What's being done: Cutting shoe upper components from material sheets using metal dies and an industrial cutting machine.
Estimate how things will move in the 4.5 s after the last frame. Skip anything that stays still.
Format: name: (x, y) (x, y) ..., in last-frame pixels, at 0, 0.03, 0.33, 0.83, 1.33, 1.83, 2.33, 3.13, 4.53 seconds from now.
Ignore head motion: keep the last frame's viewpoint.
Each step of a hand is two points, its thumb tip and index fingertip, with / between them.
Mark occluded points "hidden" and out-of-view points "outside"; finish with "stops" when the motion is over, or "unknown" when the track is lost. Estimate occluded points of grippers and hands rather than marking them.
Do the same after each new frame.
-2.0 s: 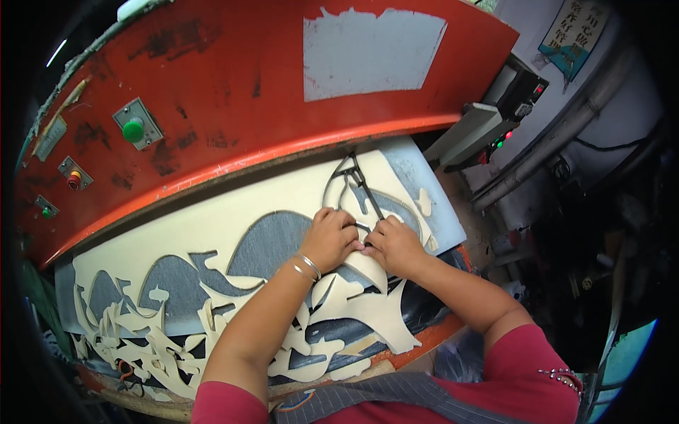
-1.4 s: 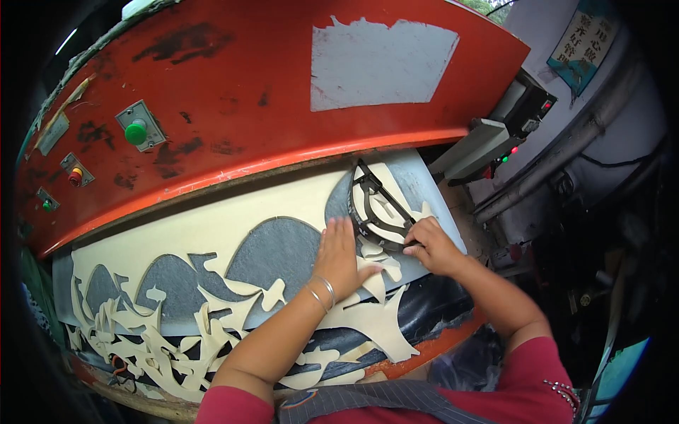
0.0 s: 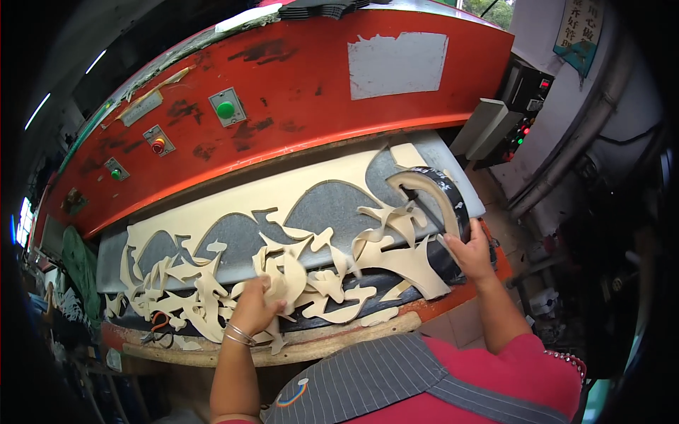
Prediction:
curved metal cutting die: (437, 207) (442, 207) (346, 270) (346, 296) (367, 306) (471, 211) (374, 291) (372, 288) (251, 297)
stack of cream cut pieces: (207, 316) (207, 316) (207, 316) (207, 316) (207, 316) (207, 316) (250, 328) (231, 320) outside
left hand: (288, 299)/(274, 280) (286, 298)/(269, 274) (294, 268)/(341, 259) (357, 345)/(355, 308) (345, 337)/(358, 335) (181, 333)/(194, 329) (235, 315)/(221, 313) (214, 315)/(198, 325) outside
right hand: (443, 240)/(449, 232) (448, 240)/(455, 232) (400, 303)/(404, 290) (357, 347)/(344, 282) (353, 362)/(344, 310) (449, 248)/(450, 217) (367, 312)/(361, 279) (367, 310)/(360, 278) outside

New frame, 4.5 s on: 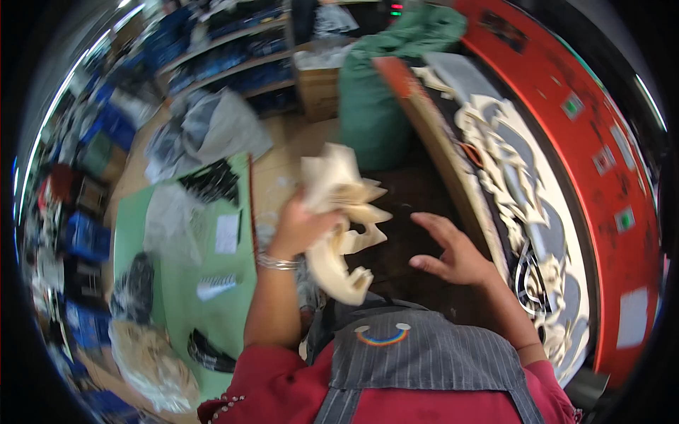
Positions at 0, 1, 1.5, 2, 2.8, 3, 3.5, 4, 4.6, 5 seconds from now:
curved metal cutting die: (530, 280) (530, 280) (530, 280) (530, 280) (530, 280) (530, 280) (530, 280) (530, 256) (557, 242) (561, 165)
large cream material sheet: (552, 207) (552, 207) (552, 207) (544, 212) (550, 211) (546, 206) (542, 203) (536, 188) stops
orange-handled scissors: (470, 157) (470, 157) (470, 157) (470, 157) (470, 157) (470, 157) (470, 157) (470, 157) (470, 157) (469, 139)
stack of cream cut pieces: (339, 220) (231, 338) hidden hidden hidden hidden hidden hidden hidden hidden
left hand: (336, 209)/(330, 187) (267, 276)/(264, 271) (345, 123)/(344, 118) (492, 76)/(489, 74) (518, 87)/(508, 84) (516, 89)/(509, 86) (508, 98)/(497, 90) (492, 133)/(502, 123) (498, 128)/(500, 124) (464, 129)/(474, 126)
right hand: (420, 264)/(424, 220) (442, 270)/(447, 251) (566, 248)/(566, 257) (567, 231)/(572, 241) (567, 227)/(575, 236) (564, 234)/(571, 242) (558, 262)/(563, 265) (526, 248)/(537, 253) (575, 248)/(567, 254) (557, 165)/(561, 173)

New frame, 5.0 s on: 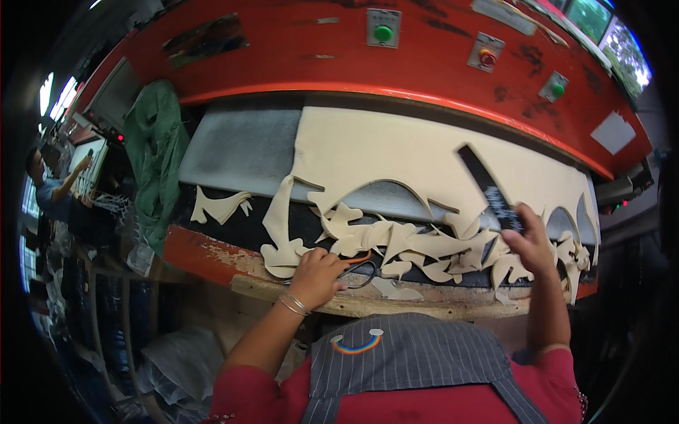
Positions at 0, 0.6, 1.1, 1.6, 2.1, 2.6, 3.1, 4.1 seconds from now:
curved metal cutting die: (491, 193) (340, 155) (340, 155) (340, 155) (334, 153) (341, 153) (341, 152) hidden
large cream material sheet: (430, 164) (430, 164) (430, 164) (446, 161) (445, 158) (443, 169) stops
orange-handled scissors: (353, 269) (360, 267) (429, 122) hidden hidden hidden hidden outside
left hand: (343, 288)/(346, 268) (341, 277)/(335, 271) (241, 215)/(238, 207) (308, 152)/(303, 152) (306, 155)/(300, 142) (304, 152)/(304, 139) (302, 150)/(302, 139) (422, 91)/(414, 100)
right hand: (501, 236)/(505, 219) (331, 224)/(333, 192) (444, 126)/(419, 131) outside (368, 181)/(387, 156) (363, 184)/(378, 167) (362, 183)/(376, 167) (605, 136)/(617, 140)

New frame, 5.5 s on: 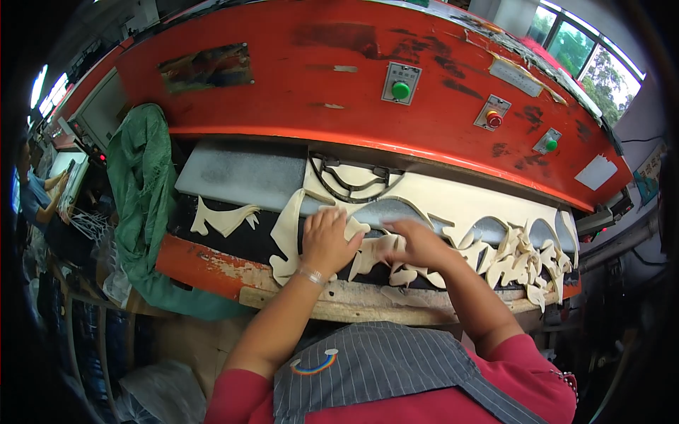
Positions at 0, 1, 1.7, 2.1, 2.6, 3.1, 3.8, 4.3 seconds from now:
curved metal cutting die: (355, 178) (323, 289) (336, 313) (369, 314) (426, 222) (420, 218) (390, 186) (396, 185)
curved cream cut piece: hidden (334, 302) (325, 306) (323, 298) (292, 276) (265, 273) (254, 258) (254, 258)
left hand: (360, 240)/(340, 219) (301, 296)/(342, 291) (350, 352)/(353, 338) (302, 316)/(315, 319) (263, 272)/(286, 279) (265, 289)/(240, 267) (336, 196)/(334, 193) (341, 193)/(341, 189)
right hand: (382, 264)/(384, 229) (350, 354)/(352, 269) (334, 343)/(344, 299) (370, 333)/(375, 290) (434, 232)/(430, 229) (441, 233)/(445, 207) (422, 213)/(433, 190) (430, 213)/(437, 193)

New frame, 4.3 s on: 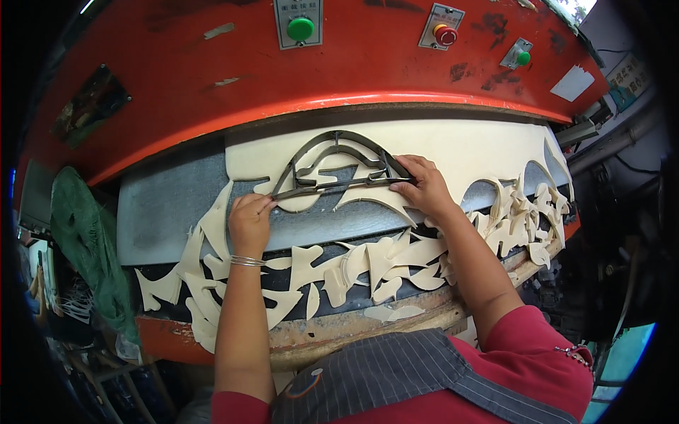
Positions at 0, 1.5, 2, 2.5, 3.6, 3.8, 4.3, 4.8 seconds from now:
curved metal cutting die: (337, 170) hidden hidden hidden (384, 290) (415, 279) (388, 249) (359, 354)
large cream material sheet: (440, 148) (440, 148) (440, 148) (440, 148) (420, 159) (433, 160) stops
curved cream cut piece: hidden hidden hidden hidden hidden hidden (364, 239) (365, 341)
left hand: (273, 203)/(270, 198) (359, 114)/(342, 130) (343, 362)/(329, 362) (333, 382)/(321, 384) (263, 208)/(272, 189) (353, 229)/(345, 229) (376, 282)/(364, 252) (361, 380)/(373, 349)
right hand: (394, 188)/(397, 158) (599, 85)/(601, 83) (429, 331)/(429, 284) (364, 387)/(362, 375) (393, 292)/(370, 300) (435, 304)/(407, 313) (401, 290)/(405, 262) (391, 374)/(380, 317)

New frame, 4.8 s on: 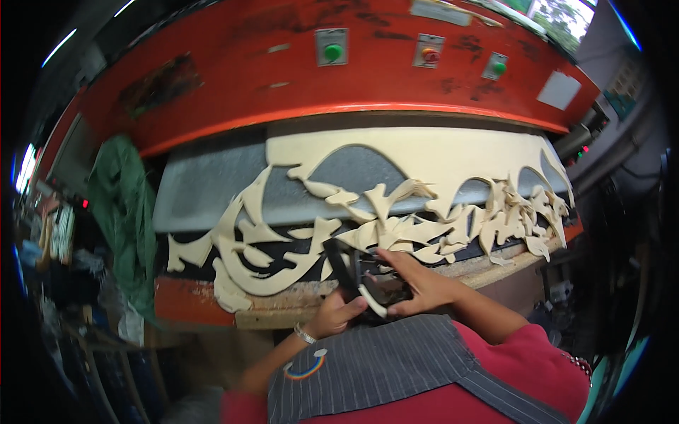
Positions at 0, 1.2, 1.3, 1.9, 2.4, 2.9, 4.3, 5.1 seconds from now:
curved metal cutting die: (363, 281) (422, 246) (471, 205) (448, 164) (454, 169) (449, 168) hidden hidden
curved cream cut piece: (369, 297) (340, 275) (331, 280) (293, 286) stops
left hand: (362, 299)/(375, 281) (322, 263)/(328, 253) (296, 257)/(299, 256) (441, 194)/(438, 187) (433, 188)/(429, 183) (431, 189)/(428, 183) (422, 113)/(414, 133) (477, 257)/(469, 259)
right hand: (390, 310)/(382, 249) (415, 288)/(411, 242) (454, 248)/(444, 212) (448, 179)/(436, 144) (471, 186)/(475, 161) (466, 190)/(476, 173) (555, 96)/(566, 91) (498, 263)/(497, 244)

